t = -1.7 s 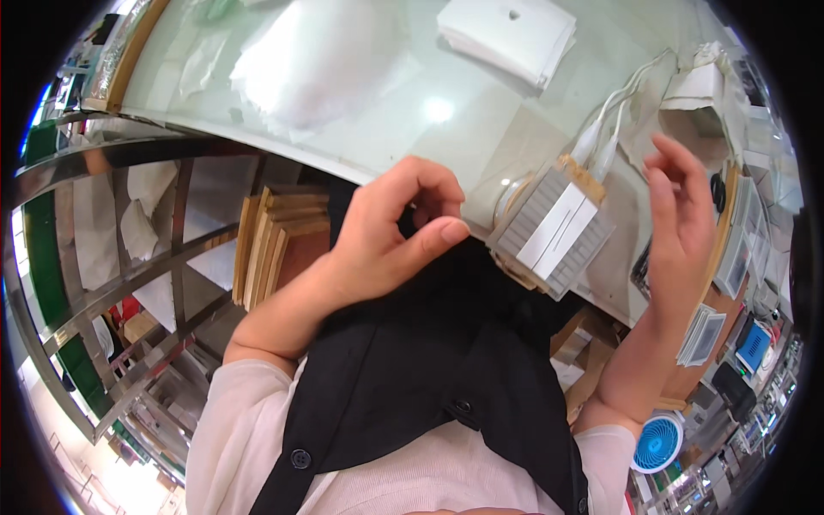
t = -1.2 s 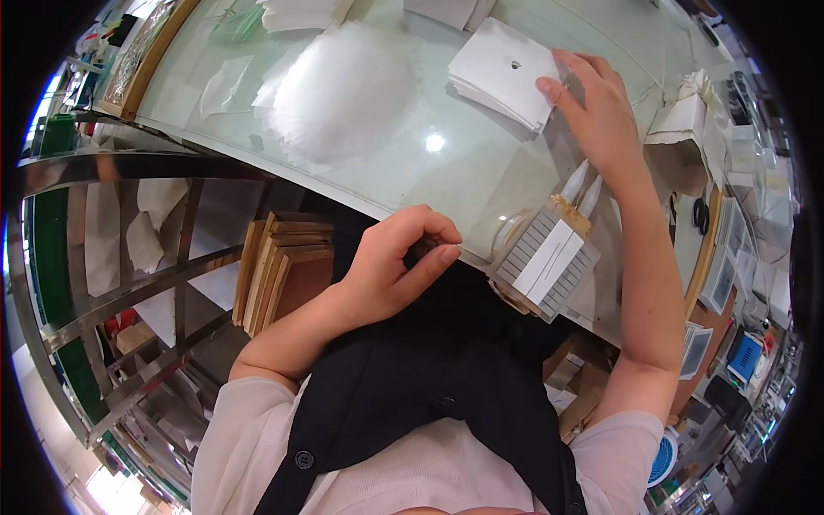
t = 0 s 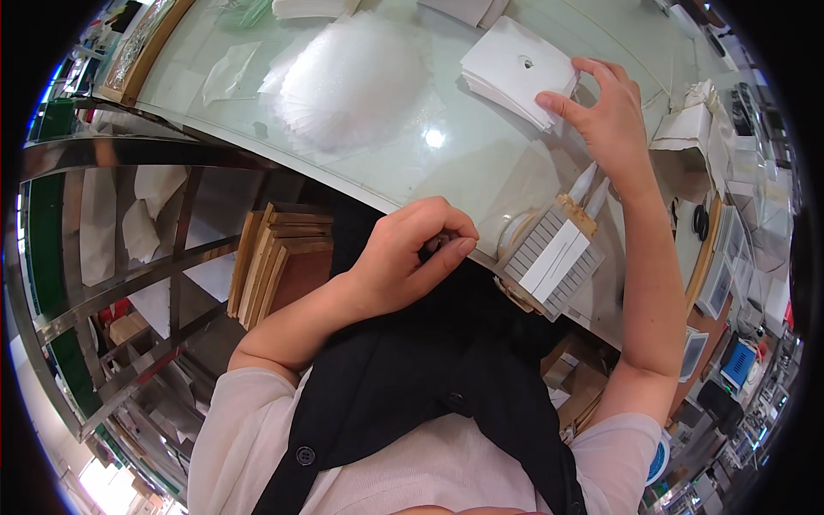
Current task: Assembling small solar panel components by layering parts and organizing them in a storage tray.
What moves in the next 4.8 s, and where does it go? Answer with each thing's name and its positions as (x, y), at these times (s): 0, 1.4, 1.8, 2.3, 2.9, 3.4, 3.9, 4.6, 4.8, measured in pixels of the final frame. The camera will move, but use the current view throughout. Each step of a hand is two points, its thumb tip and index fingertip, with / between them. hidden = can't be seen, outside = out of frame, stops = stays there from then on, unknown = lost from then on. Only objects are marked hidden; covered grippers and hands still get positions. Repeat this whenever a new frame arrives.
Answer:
white backing sheet with hole: (523, 63) (525, 343) (542, 360) (550, 333) (556, 261) (553, 259) (554, 260) hidden hidden
right hand: (547, 98)/(581, 64) (592, 359)/(581, 342) (595, 360)/(598, 362) (615, 350)/(613, 326) (610, 253)/(614, 217) (605, 255)/(606, 234) (610, 262)/(600, 253) (624, 274)/(610, 248) (620, 271)/(606, 248)

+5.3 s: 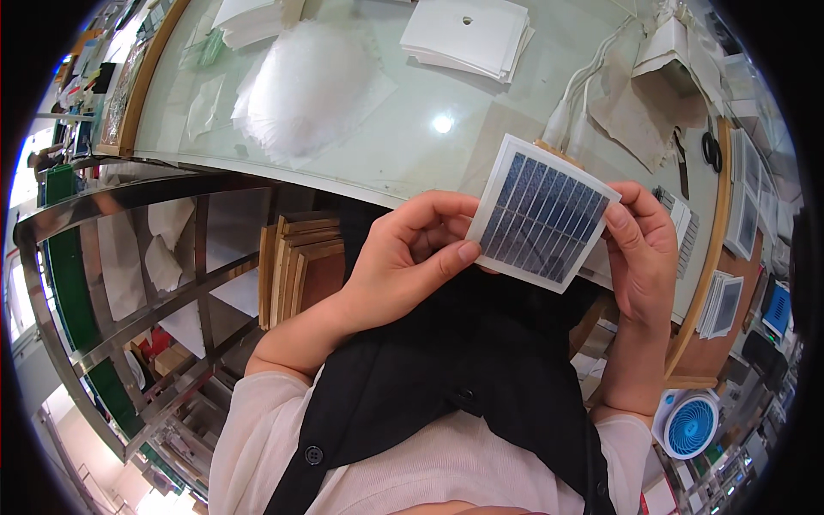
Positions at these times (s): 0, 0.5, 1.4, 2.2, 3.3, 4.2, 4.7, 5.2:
small solar cell panel: (542, 216) (533, 221) (738, 319) (728, 304) stops
translucent film sheet: hidden hidden hidden hidden (373, 108) (520, 326) (542, 220) (539, 221)
left hand: (472, 248)/(481, 207) (479, 245)/(474, 187) (454, 251)/(448, 201) (439, 243)/(436, 216) (371, 117)/(364, 104) (446, 369)/(473, 349) (495, 258)/(496, 242) (489, 256)/(489, 236)
right hand: (614, 207)/(597, 192) (588, 207)/(590, 177) (760, 305)/(758, 296) (702, 83)/(714, 70) (649, 191)/(645, 191) (569, 277)/(526, 258) (580, 192)/(585, 164) (572, 192)/(582, 165)

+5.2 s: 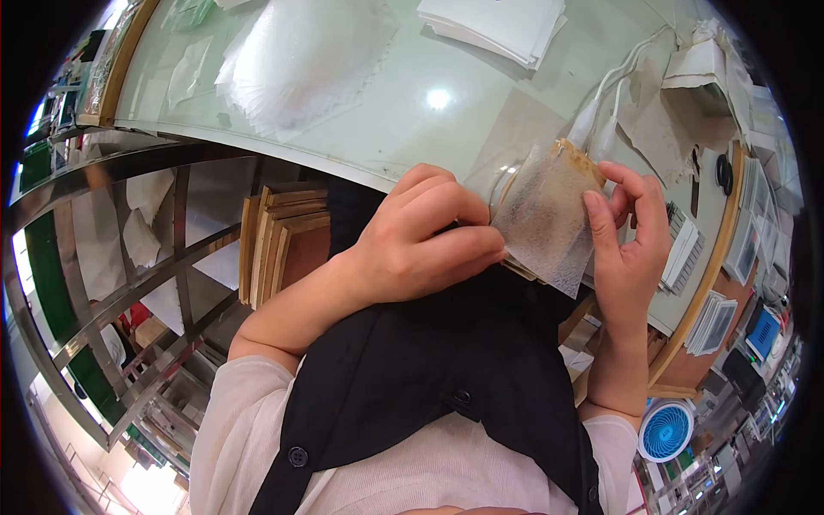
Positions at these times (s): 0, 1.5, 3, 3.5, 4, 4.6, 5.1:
translucent film sheet: (548, 221) (531, 214) hidden hidden hidden hidden hidden
small solar cell panel: (681, 248) (677, 251) (553, 221) stops
white backing sheet with hole: (493, 13) (493, 13) (493, 13) (493, 13) outside outside outside
left hand: (494, 255)/(498, 236) (453, 225)/(462, 202) (486, 241)/(489, 229) (459, 246)/(442, 217) (444, 231)/(431, 219) (457, 231)/(447, 219) (453, 226)/(445, 216)
right hand: (589, 197)/(604, 170) (650, 282)/(696, 227) (611, 202)/(611, 174) (660, 131)/(653, 99) (540, 14)/outside (525, 40)/outside (533, 32)/outside

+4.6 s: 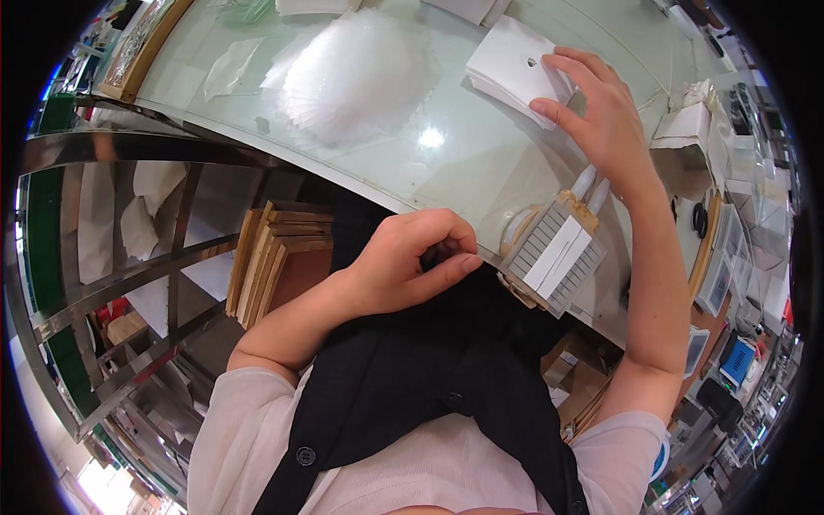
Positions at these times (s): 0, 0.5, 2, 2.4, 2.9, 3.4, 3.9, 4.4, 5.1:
white backing sheet with hole: (523, 62) (520, 58) (538, 362) (562, 261) (556, 254) (554, 254) hidden hidden hidden
left hand: (473, 262)/(466, 250) (471, 257)/(465, 247) (466, 337)/(474, 330) (496, 271)/(492, 221) (495, 267)/(492, 228) (473, 261)/(504, 265) (493, 285)/(519, 238) (495, 278)/(514, 237) (493, 277)/(515, 236)
right hand: (545, 103)/(557, 61) (553, 98)/(552, 56) (592, 360)/(592, 360) (618, 255)/(617, 218) (604, 246)/(608, 216) (607, 259)/(600, 242) (629, 271)/(615, 252) (620, 262)/(609, 235) (616, 253)/(605, 232)

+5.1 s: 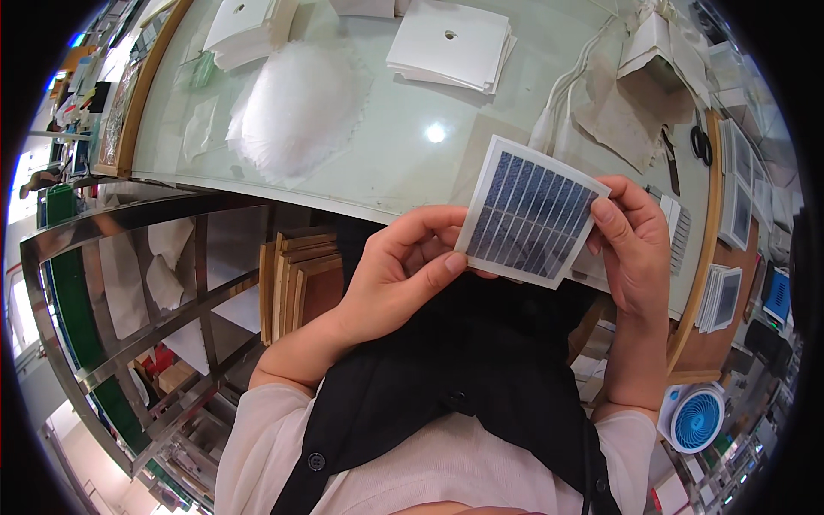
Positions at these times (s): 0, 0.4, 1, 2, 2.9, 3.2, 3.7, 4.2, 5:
small solar cell panel: (532, 214) (530, 232) (525, 237) (732, 311) hidden hidden hidden hidden hidden
stack of solar panels: (720, 297) (720, 297) (720, 297) (720, 297) (713, 288) (714, 287) (715, 288) (715, 294) (751, 296)
left hand: (461, 260)/(477, 213) (468, 265)/(474, 214) (471, 268)/(471, 206) (471, 274)/(478, 233) (699, 326)/(710, 280) (706, 327)/(711, 287) (724, 295)/(708, 258) (714, 296)/(711, 258) (753, 304)/(752, 264)
right hand: (597, 203)/(582, 183) (587, 216)/(581, 189) (578, 217)/(582, 194) (753, 292)/(752, 283) (727, 284)/(715, 275) (728, 284)/(716, 273) (730, 289)/(722, 276) (736, 296)/(737, 287) (760, 313)/(760, 299)

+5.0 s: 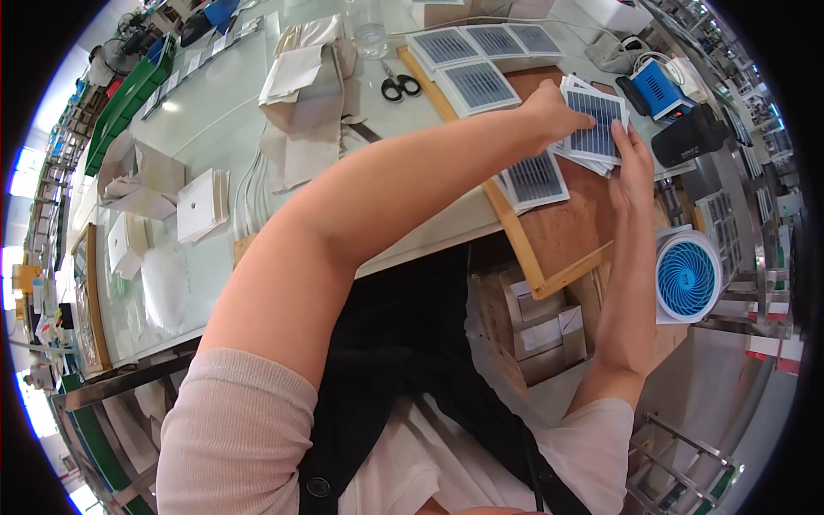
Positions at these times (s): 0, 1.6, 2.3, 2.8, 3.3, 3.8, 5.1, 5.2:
stack of solar panels: (594, 125) (607, 148) (601, 135) (535, 92) (531, 92) stops
left hand: (594, 127)/(565, 103) (599, 117)/(596, 119) (600, 94)/(599, 116) (497, 129)/(491, 106) (483, 120)/(488, 108) (485, 122)/(491, 109) (522, 181)/(509, 152) (523, 181)/(508, 153)
right hand: (615, 124)/(611, 115) (591, 156)/(620, 150) (609, 128)/(615, 119) (532, 81)/(526, 83) (543, 81)/(542, 85) (552, 129)/(542, 122) (555, 149)/(550, 158) (550, 149)/(549, 160)

